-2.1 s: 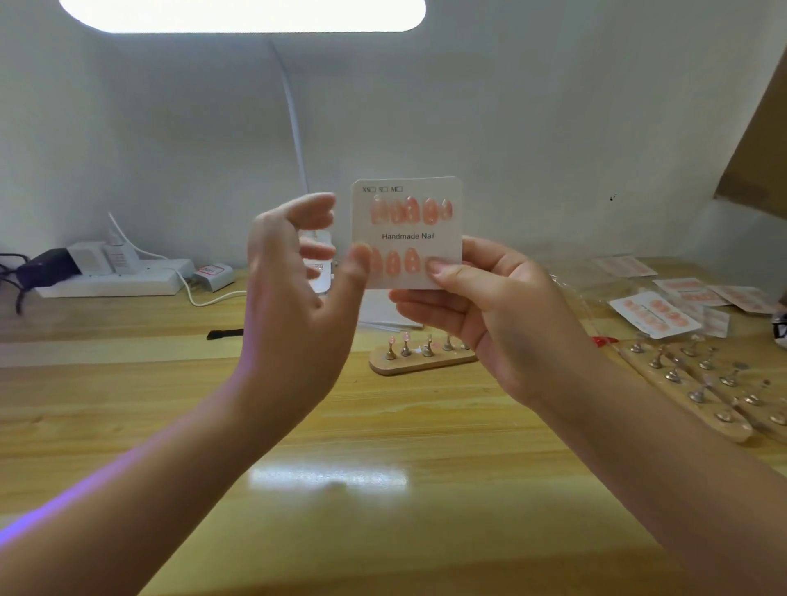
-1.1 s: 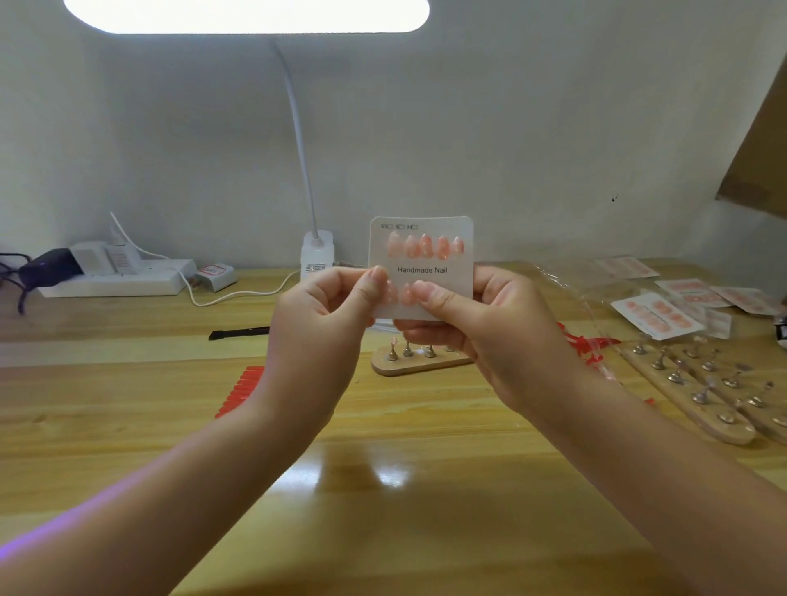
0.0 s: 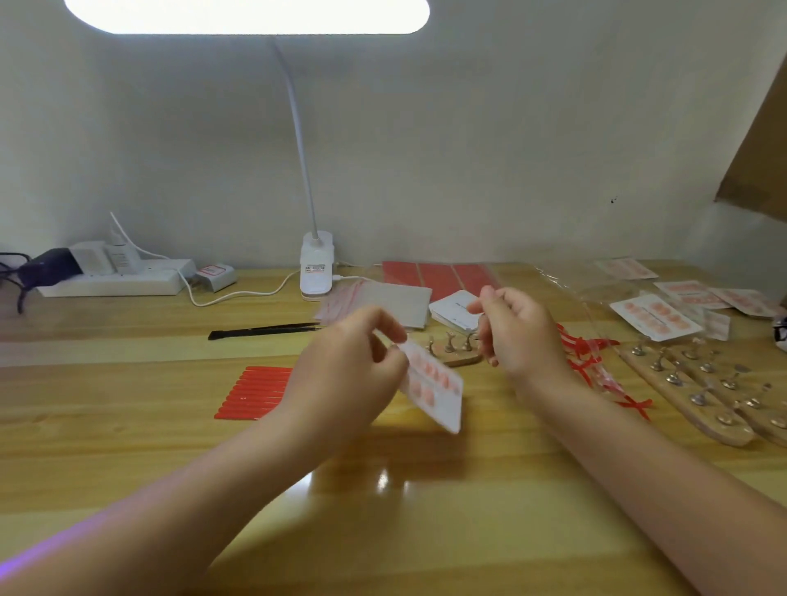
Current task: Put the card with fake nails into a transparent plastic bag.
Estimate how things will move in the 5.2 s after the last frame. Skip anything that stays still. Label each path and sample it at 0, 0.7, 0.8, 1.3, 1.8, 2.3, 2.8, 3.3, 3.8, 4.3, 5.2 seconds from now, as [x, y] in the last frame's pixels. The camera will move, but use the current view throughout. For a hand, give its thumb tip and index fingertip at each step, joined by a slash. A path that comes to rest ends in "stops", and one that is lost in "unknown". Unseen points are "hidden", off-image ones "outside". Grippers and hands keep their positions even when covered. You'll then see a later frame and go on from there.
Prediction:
white card with pink fake nails: [429, 385] [423, 415] stops
small metal nail holder peg: [408, 349] [408, 349] [408, 349] [427, 353] [432, 348] [414, 356] [412, 357] [408, 356] [401, 357] [403, 352] [411, 345]
pink fake nail: [407, 338] [407, 338] [407, 338] [427, 341] [432, 340] [411, 350] [408, 352] [402, 348] [392, 349] [393, 334] hidden
left hand: [393, 344]/[405, 342] [387, 352]/[367, 316] [390, 360]/[374, 316] [395, 369]/[397, 323] [391, 360]/[396, 328] [413, 362]/[411, 338] [412, 359]/[407, 350] [395, 338]/[404, 345] [383, 335]/[400, 355] [391, 334]/[402, 324] [398, 346]/[395, 351]
right hand: [488, 284]/[469, 310] [433, 353]/[431, 358] [427, 352]/[424, 356] [423, 348]/[426, 356] [431, 346]/[432, 350] [419, 354]/[414, 354] [419, 360]/[415, 362] [419, 359]/[414, 360] [413, 362]/[407, 361] [411, 358]/[406, 357] [419, 350]/[414, 354]

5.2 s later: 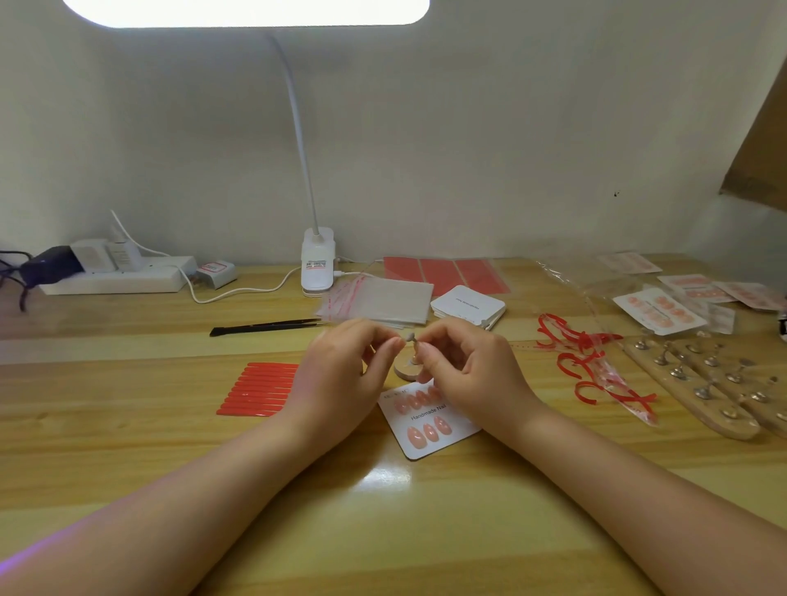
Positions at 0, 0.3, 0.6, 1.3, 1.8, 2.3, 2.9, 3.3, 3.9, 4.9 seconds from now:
small metal nail holder peg: [413, 340] [413, 341] [410, 339] [408, 339] [411, 331] [402, 342] [469, 296] [430, 349] stops
left hand: [400, 341]/[396, 346] [400, 342]/[394, 347] [398, 341]/[394, 350] [395, 341]/[388, 354] [391, 328]/[393, 341] [392, 333]/[387, 341] [381, 316]/[386, 323] [393, 333]/[394, 340] [398, 339]/[396, 326] [390, 337]/[398, 321]
right hand: [421, 345]/[416, 349] [421, 342]/[416, 347] [421, 343]/[415, 347] [420, 338]/[416, 343] [419, 338]/[415, 342] [399, 344]/[393, 347] [469, 291]/[467, 295] [424, 345]/[424, 344] [443, 350]/[454, 364] [433, 433]/[424, 379]

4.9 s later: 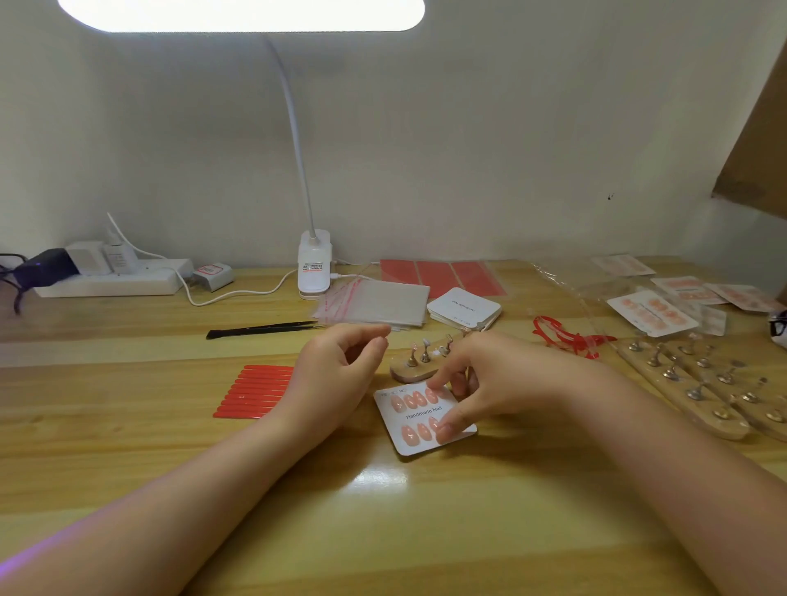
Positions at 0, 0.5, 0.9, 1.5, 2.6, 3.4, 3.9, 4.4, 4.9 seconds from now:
white card with pink fake nails: [423, 414] [421, 419] [423, 416] [382, 337] [398, 265] [403, 264] [406, 262] [396, 254] [399, 263]
left hand: [386, 339]/[394, 323] [389, 356]/[387, 341] [394, 363]/[394, 348] [350, 289]/[347, 269] [398, 279]/[393, 270] [398, 283]/[395, 270] [402, 288]/[399, 258] [359, 249]/[376, 260] [363, 259]/[373, 269]
right hand: [429, 435]/[420, 381] [432, 449]/[413, 364] [431, 449]/[424, 375] [409, 336]/[394, 341] [427, 267]/[405, 279] [431, 266]/[408, 276] [435, 265]/[416, 277] [418, 279]/[402, 278] [425, 276]/[410, 281]

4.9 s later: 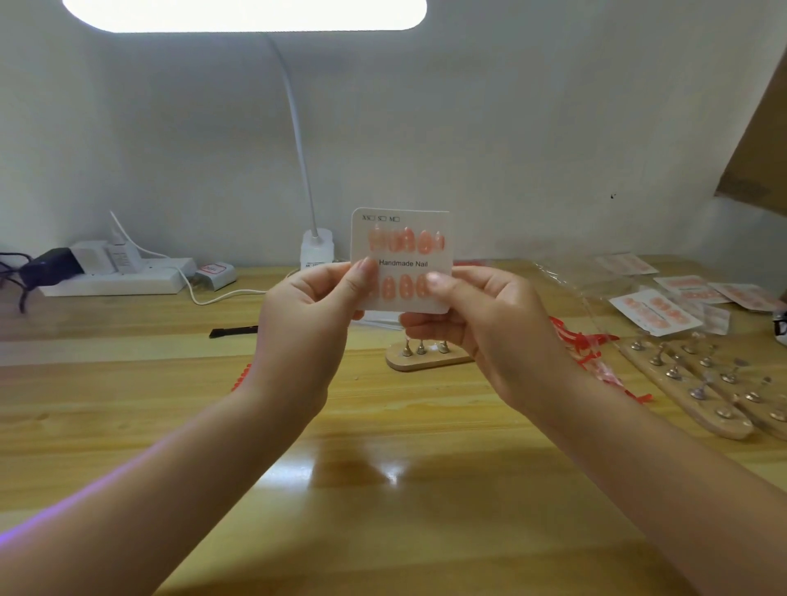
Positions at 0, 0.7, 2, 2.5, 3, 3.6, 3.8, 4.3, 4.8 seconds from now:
white card with pink fake nails: [401, 262] [407, 288] [401, 417] stops
small metal nail holder peg: [407, 350] [407, 350] [407, 350] [416, 354] [426, 359] [426, 359] [421, 364] [412, 352] [410, 350]
pink fake nail: [422, 286] [429, 308] [401, 435] stops
pink fake nail: [407, 340] [407, 340] [407, 340] [416, 345] [427, 350] [428, 350] [419, 355] [407, 346] [405, 347]
left hand: [366, 258]/[376, 268] [379, 285]/[372, 280] [381, 357]/[353, 365] [400, 358]/[393, 310] [412, 369]/[405, 315] [414, 373]/[403, 318] [414, 375]/[402, 322] [412, 358]/[411, 333] [409, 354]/[408, 337]
right hand: [427, 275]/[412, 280] [444, 262]/[415, 301] [440, 346]/[447, 365] [428, 352]/[415, 348] [422, 351]/[421, 355] [422, 351]/[423, 358] [423, 353]/[421, 361] [418, 353]/[413, 346] [417, 352]/[410, 346]

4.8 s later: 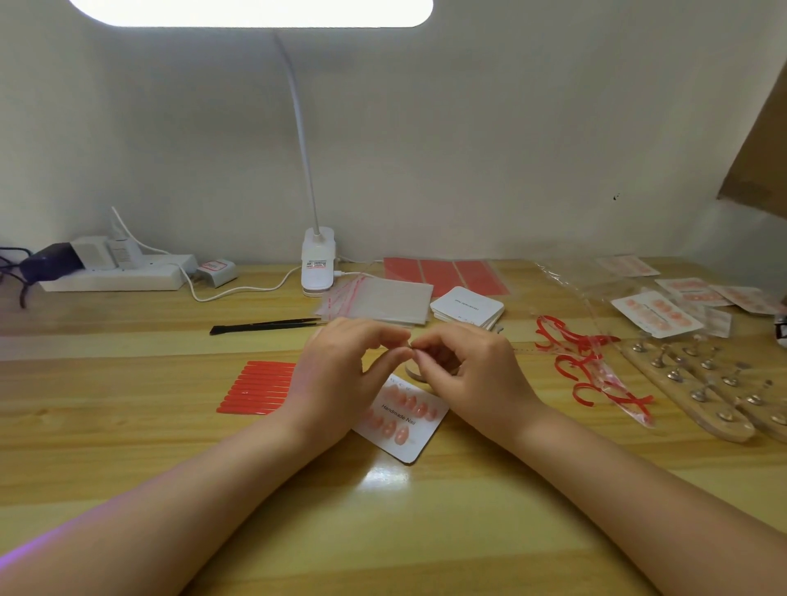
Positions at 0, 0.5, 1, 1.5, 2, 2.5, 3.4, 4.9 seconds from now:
small metal nail holder peg: [412, 349] [409, 341] [409, 331] [421, 318] [410, 321] [413, 320] [408, 314] [428, 355]
pink fake nail: [407, 345] [404, 336] [397, 327] [410, 318] hidden hidden hidden hidden
left hand: [410, 353]/[409, 336] [402, 336]/[407, 328] [391, 322]/[402, 333] [408, 324]/[412, 299] [403, 329]/[406, 303] [403, 319]/[409, 294] [401, 314]/[395, 308] [390, 328]/[400, 330]
right hand: [418, 351]/[411, 345] [411, 346]/[409, 339] [406, 343]/[407, 323] [427, 315]/[424, 317] [408, 329]/[404, 300] [415, 327]/[407, 321] [407, 320]/[413, 332] [419, 352]/[425, 366]

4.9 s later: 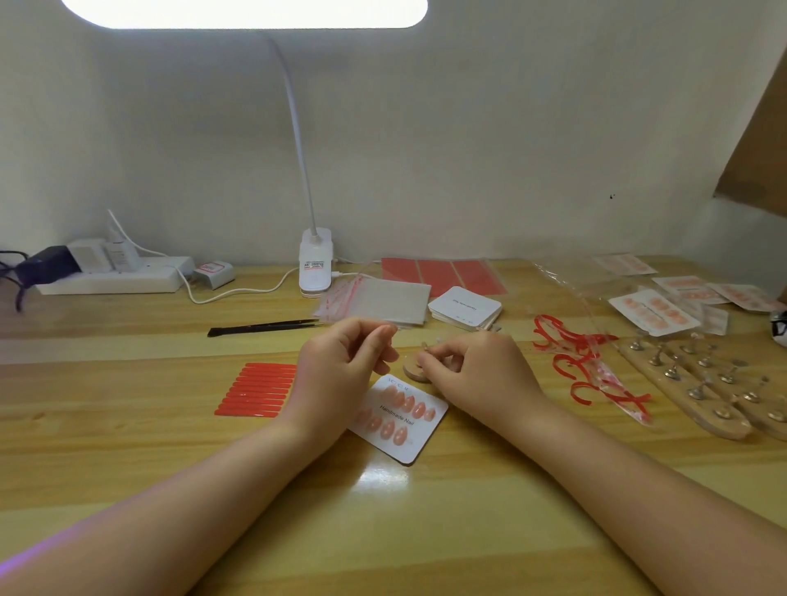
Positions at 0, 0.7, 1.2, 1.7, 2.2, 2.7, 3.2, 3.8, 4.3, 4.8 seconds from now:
white card with pink fake nails: [397, 418] [394, 414] [401, 417] [381, 355] [402, 276] [395, 272] [402, 270] [399, 264] [401, 263] [392, 260]
pink fake nail: [401, 435] [403, 434] [420, 434] [402, 371] [410, 297] hidden hidden hidden hidden [409, 285]
left hand: [388, 328]/[398, 330] [378, 338]/[384, 342] [386, 347]/[391, 351] [352, 293]/[361, 294] [366, 256]/[367, 243] [413, 289]/[405, 285] [397, 292]/[406, 278] [405, 293]/[421, 265] [409, 297]/[431, 273] [376, 268]/[367, 247]
right hand: [417, 352]/[424, 367] [386, 458]/[429, 411] [399, 454]/[422, 386] [409, 368]/[399, 373] [426, 288]/[405, 296] [418, 280]/[394, 294] [425, 280]/[404, 294] [430, 277]/[409, 292] [429, 276]/[408, 293] [422, 277]/[408, 296]

